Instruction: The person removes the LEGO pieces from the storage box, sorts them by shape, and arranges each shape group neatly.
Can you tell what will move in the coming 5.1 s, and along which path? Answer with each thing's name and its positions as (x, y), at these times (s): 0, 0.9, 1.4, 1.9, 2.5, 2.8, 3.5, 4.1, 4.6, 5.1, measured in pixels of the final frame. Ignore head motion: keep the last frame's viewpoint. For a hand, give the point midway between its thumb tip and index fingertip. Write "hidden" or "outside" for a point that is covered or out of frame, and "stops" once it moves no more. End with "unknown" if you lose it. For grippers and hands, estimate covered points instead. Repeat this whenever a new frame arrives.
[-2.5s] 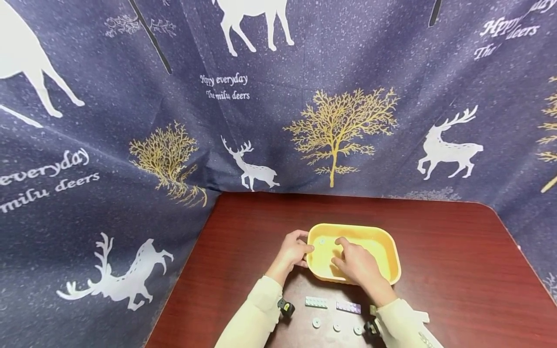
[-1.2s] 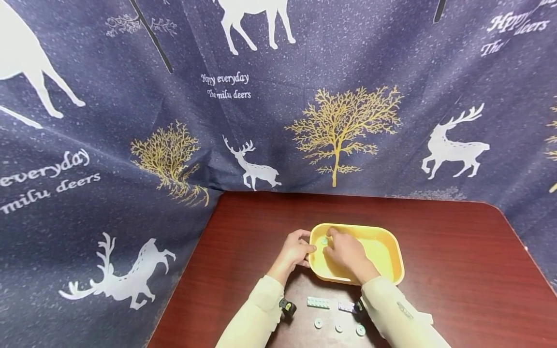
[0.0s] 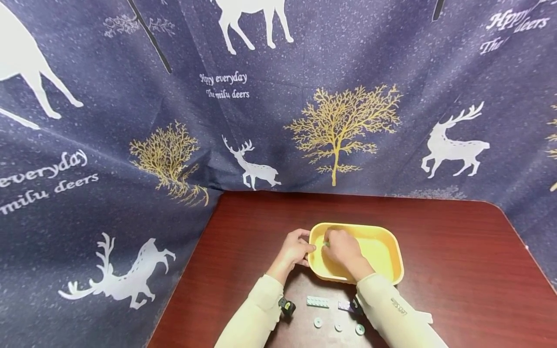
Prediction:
round mint-green LEGO piece: (326, 244) (334, 240) (338, 240) (344, 243) (350, 247) (353, 250) (365, 256) (375, 262) (381, 267) (390, 276)
right hand: (325, 247) (329, 241) (337, 243) (340, 244) (347, 249) (350, 251) (363, 258) (371, 264) (378, 269) (385, 277)

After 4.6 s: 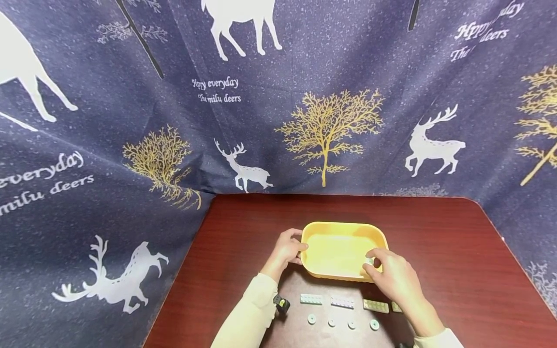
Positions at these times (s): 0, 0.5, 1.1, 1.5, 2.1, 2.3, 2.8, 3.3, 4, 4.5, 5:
round mint-green LEGO piece: (370, 261) (378, 270) (384, 280) (389, 288) (391, 305) (391, 310) (393, 316) (395, 322) (396, 323) (397, 323) hidden
right hand: (366, 263) (374, 270) (379, 282) (385, 292) (387, 309) (388, 314) (391, 321) (390, 326) (390, 327) (391, 327) (391, 322)

